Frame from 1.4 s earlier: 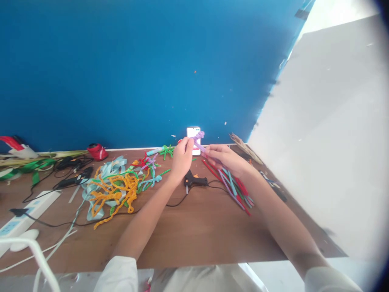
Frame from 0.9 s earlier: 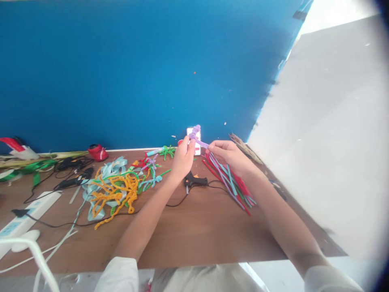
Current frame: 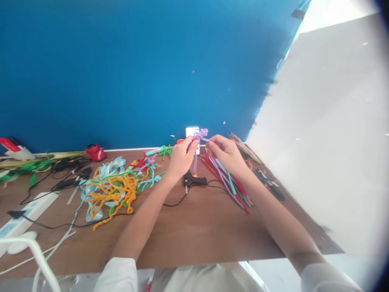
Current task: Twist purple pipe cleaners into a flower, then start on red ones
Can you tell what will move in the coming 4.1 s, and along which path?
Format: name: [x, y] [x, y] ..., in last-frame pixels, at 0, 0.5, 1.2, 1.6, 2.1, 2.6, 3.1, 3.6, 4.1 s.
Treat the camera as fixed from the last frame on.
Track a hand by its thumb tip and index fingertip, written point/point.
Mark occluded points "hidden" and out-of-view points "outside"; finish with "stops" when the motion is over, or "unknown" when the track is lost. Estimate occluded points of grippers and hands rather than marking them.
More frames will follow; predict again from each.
purple pipe cleaner flower: [200, 137] [207, 143] [202, 139] [204, 141] [202, 138] [205, 138] [204, 140] [205, 143] [203, 144]
left hand: [198, 141]/[195, 150] [204, 143]/[197, 157] [198, 138]/[197, 150] [199, 140]/[197, 140] [202, 141]/[200, 157] [200, 143]/[198, 143] [202, 145]/[200, 142] [204, 148]/[205, 145] [208, 151]/[202, 144]
right hand: [209, 142]/[208, 149] [205, 146]/[204, 150] [199, 151]/[200, 159] [199, 152]/[206, 163] [203, 146]/[201, 158] [206, 149]/[204, 154] [205, 146]/[204, 154] [206, 144]/[212, 157] [205, 144]/[208, 155]

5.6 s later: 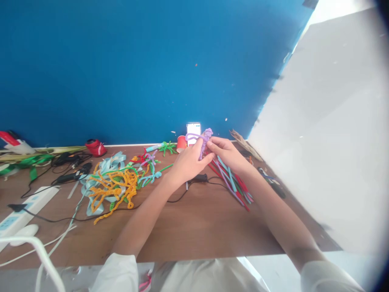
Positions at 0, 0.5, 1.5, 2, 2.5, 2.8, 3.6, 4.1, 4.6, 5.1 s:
purple pipe cleaner flower: [205, 140] [205, 141] [207, 146] [208, 148] [208, 150] [208, 149] [208, 139] [208, 140] stops
left hand: [213, 154]/[208, 147] [197, 141]/[200, 131] [198, 146]/[198, 150] [198, 150]/[199, 153] [200, 151]/[198, 157] [204, 157]/[200, 159] [207, 145]/[207, 145] [203, 149]/[199, 151] stops

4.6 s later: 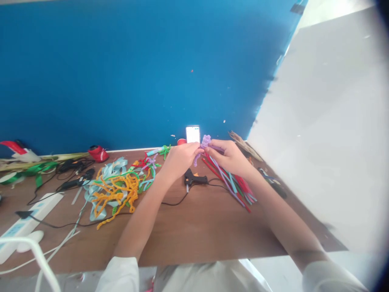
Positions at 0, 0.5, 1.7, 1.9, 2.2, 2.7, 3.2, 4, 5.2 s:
purple pipe cleaner flower: [205, 144] [205, 146] [199, 151] [200, 143] [205, 145] [201, 154] [200, 150] [200, 159] [197, 159]
left hand: [202, 149]/[195, 156] [202, 150]/[195, 155] [202, 141]/[198, 157] [202, 143]/[196, 154] [201, 148]/[195, 152] [204, 145]/[193, 162] [202, 142]/[196, 157] [203, 148]/[195, 163] [200, 144]/[190, 159]
right hand: [204, 149]/[202, 155] [207, 151]/[200, 152] [205, 151]/[203, 155] [203, 146]/[202, 153] [203, 149]/[203, 155] [202, 156]/[208, 165] [203, 145]/[206, 157] [199, 158]/[206, 165] [198, 156]/[200, 160]

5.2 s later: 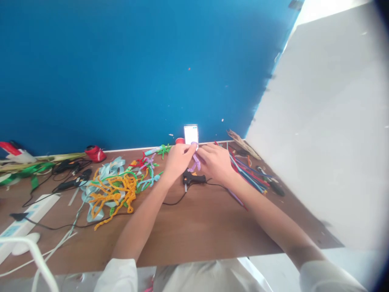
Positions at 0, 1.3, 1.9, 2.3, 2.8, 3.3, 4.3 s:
purple pipe cleaner flower: [196, 158] [191, 161] [198, 146] [201, 144] [202, 152] [207, 143] [210, 141]
left hand: [198, 143]/[188, 158] [195, 146]/[188, 162] [200, 148]/[194, 148] [194, 146]/[192, 146] [202, 152]/[198, 160] [200, 144]/[204, 136] [202, 147]/[203, 144]
right hand: [196, 155]/[198, 159] [195, 158]/[199, 165] [195, 151]/[195, 153] [202, 142]/[204, 149] [199, 147]/[206, 156] [205, 140]/[209, 146] [208, 138]/[212, 145]

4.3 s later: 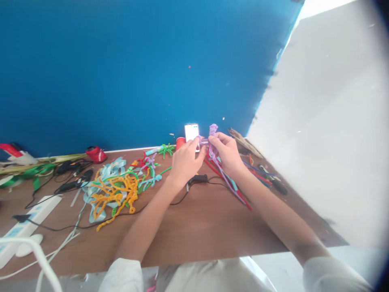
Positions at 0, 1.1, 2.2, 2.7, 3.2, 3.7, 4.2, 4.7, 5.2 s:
purple pipe cleaner flower: [211, 140] [215, 140] [228, 135] [220, 139] [209, 146] [212, 142] [209, 141] [205, 144] [208, 152]
left hand: [203, 146]/[204, 143] [208, 155]/[206, 146] [218, 164]/[224, 149] [211, 157]/[214, 160] [208, 147]/[206, 166] [200, 147]/[203, 151] [192, 151]/[190, 160] [188, 146]/[194, 149] [198, 153]/[202, 148]
right hand: [209, 137]/[213, 144] [212, 133]/[217, 142] [225, 131]/[227, 142] [216, 137]/[220, 147] [208, 153]/[207, 155] [206, 151]/[206, 153] [203, 147]/[204, 151] [202, 137]/[205, 146] [199, 142]/[202, 147]

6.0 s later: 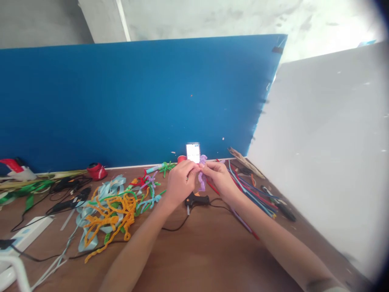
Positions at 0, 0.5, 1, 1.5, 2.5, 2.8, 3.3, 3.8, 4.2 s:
purple pipe cleaner flower: [202, 170] [196, 173] [192, 160] [203, 167] [205, 169] [205, 171] [202, 173] [191, 161] [194, 157]
left hand: [198, 167]/[198, 176] [203, 173]/[196, 179] [191, 159]/[192, 167] [192, 167]/[195, 168] [198, 171]/[198, 172] [198, 173]/[197, 175] [200, 167]/[196, 178] [186, 158]/[186, 163] [186, 160]/[188, 165]
right hand: [199, 165]/[209, 177] [204, 172]/[201, 174] [220, 151]/[222, 164] [198, 167]/[198, 172] [211, 151]/[206, 171] [204, 176]/[200, 174] [205, 173]/[200, 175] [214, 169]/[205, 166] [214, 167]/[209, 168]

